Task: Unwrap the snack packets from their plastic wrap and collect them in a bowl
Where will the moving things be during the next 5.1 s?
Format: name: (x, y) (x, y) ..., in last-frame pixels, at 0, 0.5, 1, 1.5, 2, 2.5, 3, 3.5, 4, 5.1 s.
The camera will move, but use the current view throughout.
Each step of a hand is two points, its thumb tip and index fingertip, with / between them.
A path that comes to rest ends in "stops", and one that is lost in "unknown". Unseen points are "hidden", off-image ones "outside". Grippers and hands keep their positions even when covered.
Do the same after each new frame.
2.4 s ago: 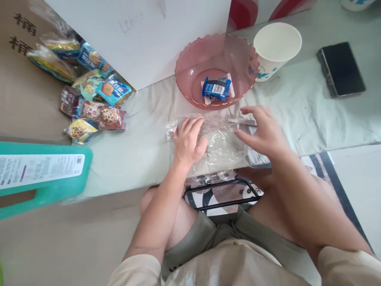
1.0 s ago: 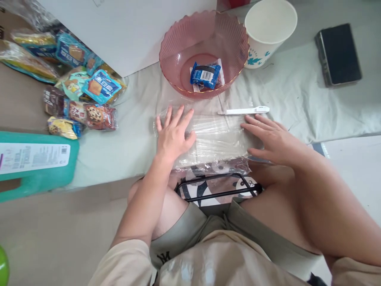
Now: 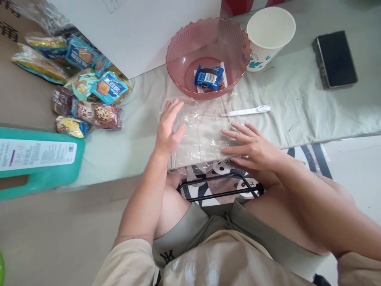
clear plastic wrap sheet: (204, 137) (198, 135) (205, 132) (199, 140) (194, 140) (197, 137) (197, 144) (199, 144) (197, 142) (208, 150)
left hand: (186, 124)/(184, 103) (153, 108)/(154, 99) (186, 176)/(191, 144) (152, 133)/(156, 139) (155, 135)/(155, 147) (162, 138)/(163, 148) (166, 145)/(167, 154) (162, 146)/(154, 133) (200, 160)/(209, 152) (191, 118)/(193, 114)
right hand: (233, 156)/(222, 154) (243, 152)/(239, 155) (247, 124)/(244, 133) (236, 162)/(228, 140) (243, 130)/(238, 141) (238, 140)/(239, 148) (235, 138)/(239, 148) (239, 136)/(240, 125) (226, 164)/(219, 146) (228, 129)/(226, 126)

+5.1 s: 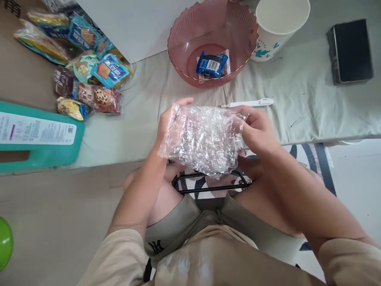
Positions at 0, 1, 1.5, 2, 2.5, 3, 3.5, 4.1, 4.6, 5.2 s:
clear plastic wrap sheet: (204, 139) (205, 130) (205, 136) (207, 123) (212, 115) (215, 121) (215, 126) (219, 133) (214, 123) (222, 107)
left hand: (188, 105)/(191, 102) (192, 123)/(193, 104) (189, 119)/(184, 93) (189, 109)/(186, 90) (201, 122)/(200, 119) (186, 102)/(188, 114) (193, 123)/(194, 111) (218, 131)/(222, 118) (214, 120)/(214, 110) (225, 116)/(207, 89)
right hand: (225, 118)/(223, 116) (222, 124)/(224, 92) (218, 127)/(220, 93) (213, 121)/(220, 120) (217, 116)/(219, 116) (237, 107)/(229, 120) (233, 116)/(233, 104) (216, 133)/(214, 138) (220, 122)/(226, 111) (236, 90)/(234, 100)

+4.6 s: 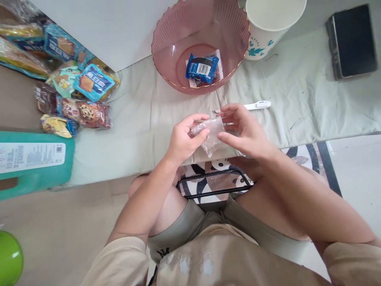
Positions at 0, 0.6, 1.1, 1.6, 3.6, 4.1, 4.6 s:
clear plastic wrap sheet: (210, 133) (216, 118) (243, 64) (267, 15) hidden hidden hidden
yellow cookie packet: (58, 126) (58, 126) (58, 126) hidden (56, 128) (38, 133) (71, 135)
red and white cookie packet: (71, 110) (71, 110) hidden hidden (93, 107) (94, 108) (95, 108)
left hand: (210, 131)/(208, 119) (220, 127)/(198, 99) outside outside (105, 110)/(77, 103) (84, 100)/(75, 97) unknown
right hand: (215, 133)/(221, 120) (229, 102)/(228, 110) (331, 34)/(316, 51) (341, 26)/(314, 52) (169, 149)/(173, 156) (171, 150)/(175, 157) (172, 152)/(175, 158)

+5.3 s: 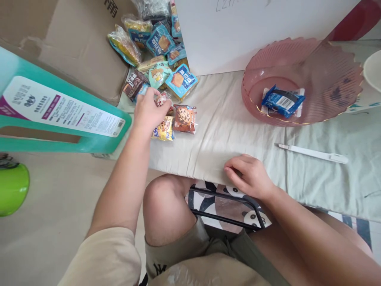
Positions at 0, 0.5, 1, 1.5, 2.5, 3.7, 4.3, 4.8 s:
clear plastic wrap sheet: (185, 118) (193, 119) (259, 158) (257, 149) (265, 142) (254, 138) (259, 148) (258, 142)
red-brown cookie packet: (185, 118) (193, 119) (256, 154) (252, 146) (259, 141) (254, 137) (268, 153) (267, 146)
white utility knife: (314, 153) (314, 153) (314, 153) (322, 153) (282, 153) (326, 144) (343, 148) (343, 148)
left hand: (171, 103)/(161, 96) (201, 132)/(204, 109) (265, 164)/(263, 146) (263, 154)/(259, 131) (274, 162)/(269, 126) (268, 158)/(256, 126) (254, 137)/(248, 135) (221, 131)/(213, 122)
right hand: (227, 167)/(227, 173) (234, 165)/(234, 172) (277, 158)/(273, 149) (285, 158)/(286, 145) (287, 163)/(292, 180) (327, 148)/(318, 140) (278, 162)/(284, 143) (325, 153)/(327, 150)

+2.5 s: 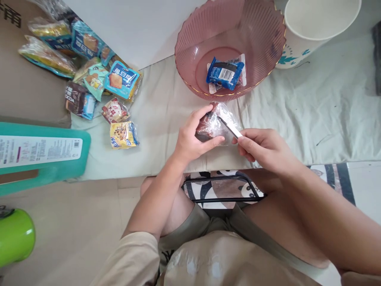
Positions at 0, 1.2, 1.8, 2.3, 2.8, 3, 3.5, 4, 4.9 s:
clear plastic wrap sheet: (217, 124) (207, 122) (215, 131) (215, 124) (218, 130) (207, 129) (205, 128) (211, 136) (229, 141)
red-brown cookie packet: (211, 125) (206, 122) (224, 133) (223, 126) (220, 131) (218, 134) (217, 133) (217, 133) (214, 138)
white utility knife: (233, 130) (276, 108) (288, 109) stops
left hand: (224, 141)/(212, 107) (219, 139)/(201, 111) (203, 122)/(200, 121) (174, 125)/(164, 118) (190, 117)/(189, 121) (184, 97)/(183, 111) (197, 143)/(185, 119) (184, 173)/(182, 178) (186, 130)/(191, 112)
right hand: (233, 139)/(242, 154) (276, 112)/(268, 106) (227, 141)/(230, 121) (271, 118)/(271, 115) (254, 146)/(244, 147) (236, 142)/(226, 126) (241, 153)/(234, 153) (242, 172)/(242, 169) (218, 147)/(206, 123)

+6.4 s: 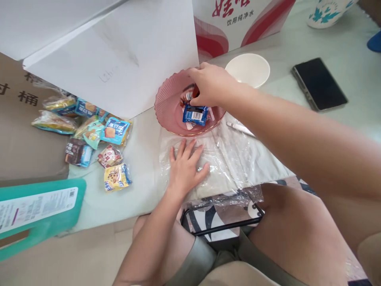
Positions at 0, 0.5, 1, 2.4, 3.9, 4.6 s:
clear plastic wrap sheet: (213, 168) (212, 173) (212, 173) (215, 159) (204, 165) (209, 159)
left hand: (205, 163)/(203, 147) (204, 164)/(203, 146) (192, 211)/(203, 194) (180, 182)/(186, 188) (169, 168)/(173, 159) (198, 172)/(198, 152)
right hand: (191, 102)/(189, 79) (220, 178)/(209, 169) (260, 177)/(236, 175) (244, 141)/(247, 153) (229, 149)/(222, 140) (217, 158)/(213, 139)

